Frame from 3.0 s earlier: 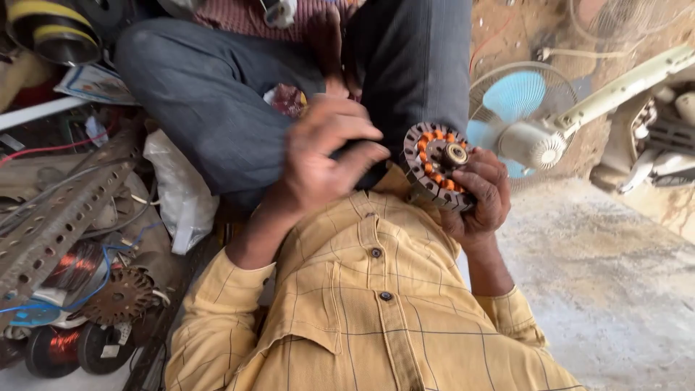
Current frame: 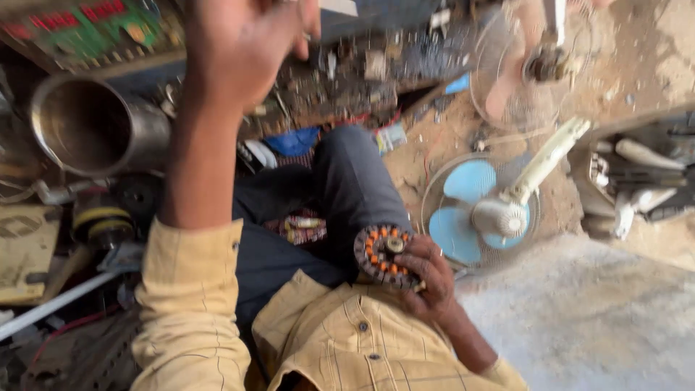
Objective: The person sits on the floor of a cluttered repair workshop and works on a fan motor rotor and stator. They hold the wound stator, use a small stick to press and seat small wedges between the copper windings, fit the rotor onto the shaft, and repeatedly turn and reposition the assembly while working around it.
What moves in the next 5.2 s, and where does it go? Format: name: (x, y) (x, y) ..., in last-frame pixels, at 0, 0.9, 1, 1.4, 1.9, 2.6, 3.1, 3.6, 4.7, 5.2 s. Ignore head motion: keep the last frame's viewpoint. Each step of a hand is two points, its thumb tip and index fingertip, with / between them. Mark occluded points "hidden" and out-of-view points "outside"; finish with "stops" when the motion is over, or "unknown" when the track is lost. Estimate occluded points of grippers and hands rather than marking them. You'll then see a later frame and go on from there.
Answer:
thin pale wooden stick: (328, 5) (379, 282) (384, 282) (388, 281) (389, 280) (383, 278) (386, 283) hidden (377, 290) (381, 284)
left hand: (312, 34)/(309, 42) (372, 291)/(369, 283) (373, 294)/(374, 285) (380, 299)/(380, 288) (382, 300)/(382, 297) (383, 293)/(380, 293) (381, 299)/(378, 300) (391, 303)/(385, 299) (376, 303)/(373, 299) (381, 269)/(377, 264)
right hand: (398, 283)/(402, 256) (395, 287)/(407, 266) (392, 286)/(405, 267) (387, 285)/(400, 265) (386, 281)/(398, 263) (387, 281)/(395, 264) (385, 284)/(393, 266) (378, 287)/(388, 270) (376, 291)/(388, 272) (380, 277)/(392, 260)

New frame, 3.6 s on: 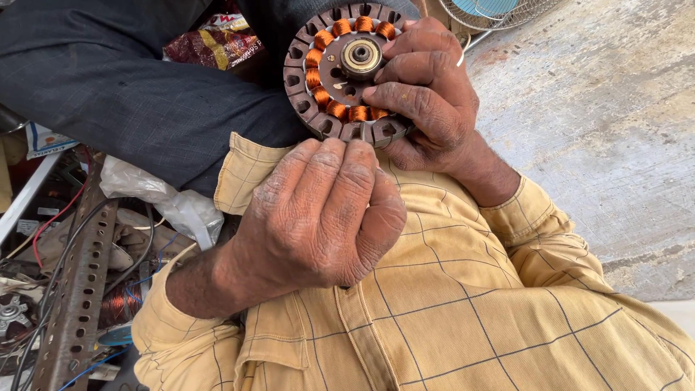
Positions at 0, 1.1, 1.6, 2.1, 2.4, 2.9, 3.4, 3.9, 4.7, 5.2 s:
fan stator with copper windings and shaft: (353, 73) (355, 78) (360, 73) (349, 80) (346, 76) (343, 78) (340, 86) (320, 89) (319, 73) (356, 55)
thin pale wooden stick: hidden (352, 145) (356, 139) (361, 131) (343, 131) (310, 130) (274, 129) (247, 110) (212, 85) (244, 41)
left hand: (378, 177)/(366, 172) (355, 165)/(348, 164) (350, 110)/(340, 107) (359, 154)/(352, 146) (357, 147)/(350, 142) (354, 140)/(355, 136) (308, 117)/(286, 116) (346, 162)/(339, 152) (213, 83)/(212, 75) (247, 41)/(244, 37)
right hand: (357, 128)/(369, 96) (355, 134)/(370, 98) (356, 114)/(371, 77) (354, 120)/(379, 63) (350, 124)/(371, 72) (345, 125)/(359, 83) (339, 143)/(359, 73) (322, 142)/(339, 84) (354, 102)/(361, 49) (428, 64)/(435, 4)

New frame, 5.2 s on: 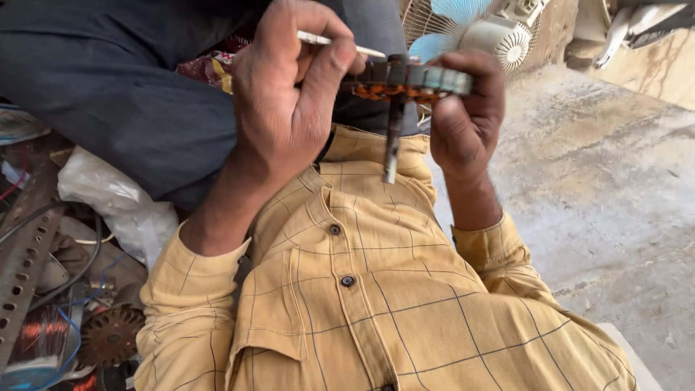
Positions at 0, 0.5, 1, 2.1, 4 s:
fan stator with copper windings and shaft: (400, 79) (413, 81) (419, 75) (396, 79) (387, 70)
thin pale wooden stick: (337, 45) (365, 43) hidden hidden (344, 78)
left hand: (341, 45)/(335, 43) (375, 47)/(370, 33) (438, 89)/(431, 77) (394, 91)/(389, 83) (358, 70)/(341, 55)
right hand: (440, 100)/(447, 63) (432, 104)/(437, 72) (416, 105)/(423, 72) (396, 103)/(407, 64) (412, 90)/(418, 77)

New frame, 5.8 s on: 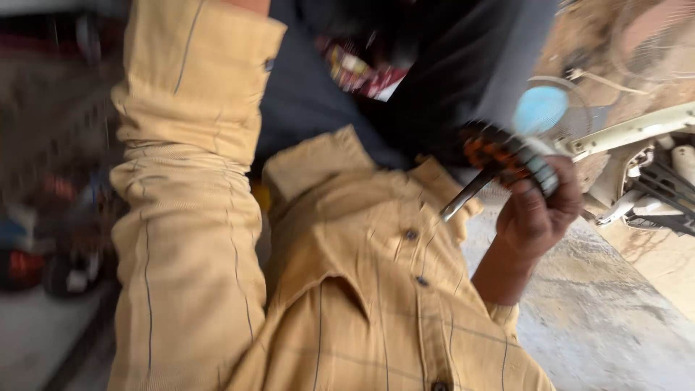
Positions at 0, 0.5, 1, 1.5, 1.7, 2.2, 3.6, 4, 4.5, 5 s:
fan stator with copper windings and shaft: (505, 160) (497, 146) (499, 151) (501, 160) (505, 161) (510, 157) (507, 164) (509, 165) (499, 167) (492, 166)
right hand: (525, 185)/(545, 163) (511, 165)/(529, 141) (515, 171)/(532, 150) (513, 190)/(529, 162) (512, 188)/(532, 161) (528, 181)/(546, 158) (503, 183)/(518, 176) (505, 186)/(515, 178) (491, 186)/(508, 180) (485, 184)/(502, 175)

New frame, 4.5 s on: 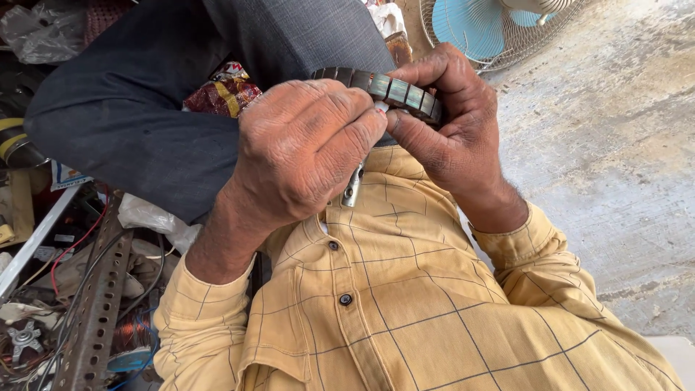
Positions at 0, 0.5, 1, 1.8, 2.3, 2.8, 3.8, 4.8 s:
fan stator with copper windings and shaft: (377, 95) (371, 98) (366, 125) (360, 126) (366, 121) (372, 118) (389, 108) (387, 128)
left hand: (377, 126)/(381, 108) (382, 136)/(381, 115) (373, 145)/(361, 110) (374, 140)/(368, 110) (363, 129)/(357, 104) (375, 129)/(354, 112) unknown
right hand: (383, 121)/(399, 98) (377, 122)/(392, 97) (379, 145)/(389, 109) (384, 151)/(388, 116) (406, 141)/(397, 105) (383, 140)/(384, 99) (393, 120)/(390, 87) (381, 143)/(390, 113)

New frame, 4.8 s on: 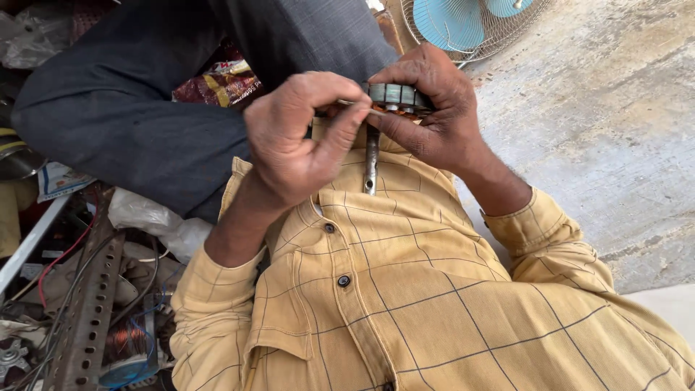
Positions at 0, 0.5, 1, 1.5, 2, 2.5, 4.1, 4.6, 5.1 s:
fan stator with copper windings and shaft: (375, 100) (375, 100) (366, 110) (369, 103) (376, 106) (375, 101) (391, 69) (386, 68) (381, 93)
thin pale wooden stick: (356, 106) (374, 99) (337, 118) (307, 112) (350, 113) (341, 123) hidden hidden hidden
left hand: (353, 106)/(340, 97) (387, 98)/(371, 92) (360, 102)/(333, 115) (329, 100)/(308, 103) (371, 111)/(348, 114) (359, 119)/(338, 115) unknown
right hand: (370, 117)/(377, 83) (365, 113)/(369, 84) (358, 128)/(365, 92) (382, 120)/(380, 90) (384, 121)/(384, 88) (385, 118)/(382, 85) (410, 67)/(414, 32) (415, 61)/(409, 30) (411, 96)/(410, 65)

